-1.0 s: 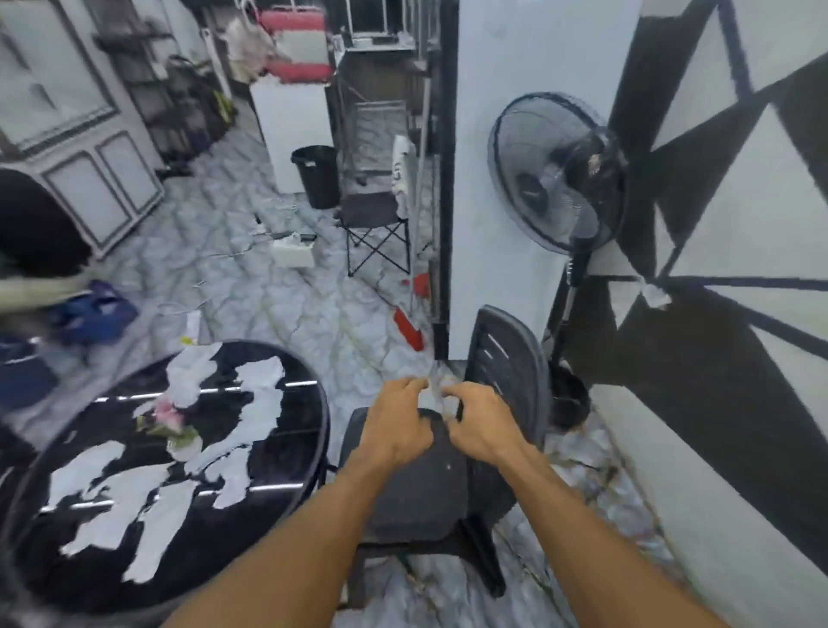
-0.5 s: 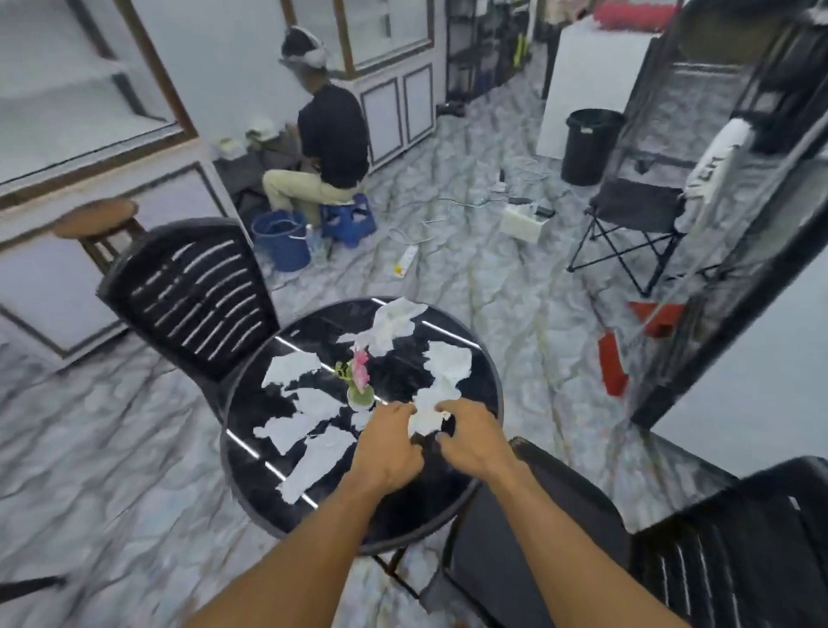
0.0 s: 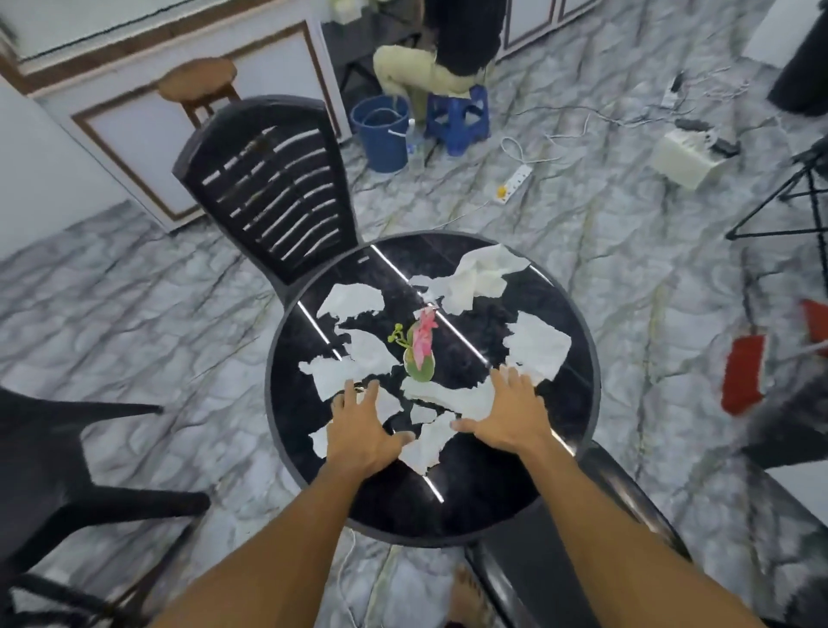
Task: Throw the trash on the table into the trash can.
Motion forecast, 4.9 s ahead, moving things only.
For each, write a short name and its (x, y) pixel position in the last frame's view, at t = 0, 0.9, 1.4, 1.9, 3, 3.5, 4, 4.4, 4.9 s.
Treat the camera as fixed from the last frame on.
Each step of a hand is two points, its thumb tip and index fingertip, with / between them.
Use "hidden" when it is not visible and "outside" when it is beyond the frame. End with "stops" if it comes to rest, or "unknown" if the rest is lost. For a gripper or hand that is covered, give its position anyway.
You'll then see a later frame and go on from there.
long white tissue piece: (331, 434) (403, 416) (458, 434) outside hidden hidden outside hidden hidden
squarish white tissue piece: (534, 347) (531, 337) (499, 421) outside hidden hidden hidden hidden hidden
left hand: (415, 432)/(374, 379) (426, 430)/(434, 430) (436, 450)/(438, 461) outside unknown
right hand: (451, 422)/(497, 368) (523, 380)/(525, 353) (525, 445)/(507, 430) outside unknown

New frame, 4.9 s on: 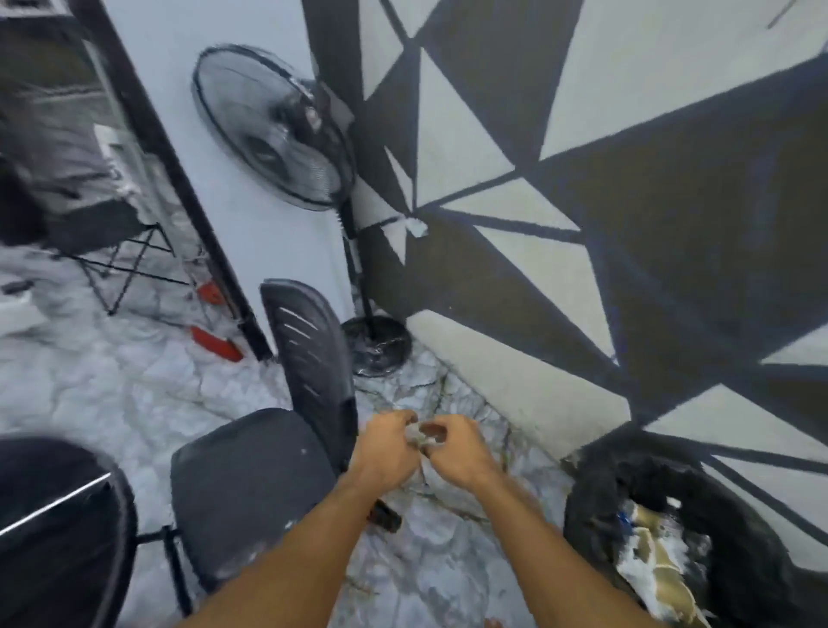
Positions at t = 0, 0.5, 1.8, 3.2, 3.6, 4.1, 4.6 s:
large crumpled white tissue: hidden hidden outside (201, 346) (467, 329) (659, 466) (718, 559)
small white tissue piece: outside outside outside (169, 359) (446, 323) (641, 449) (696, 545)
wide torn white tissue: outside outside outside (153, 399) (427, 355) (615, 467) (690, 547)
left hand: (414, 444)/(422, 429) (6, 561)/(17, 545) outside (142, 367)/(150, 354) (431, 325)/(440, 318) (635, 445)/(642, 447) (686, 531)/(698, 526)
right hand: (423, 448)/(419, 432) (82, 514)/(68, 504) outside (220, 330)/(213, 339) (487, 331)/(476, 332) (674, 474)/(663, 473) (736, 577)/(725, 561)

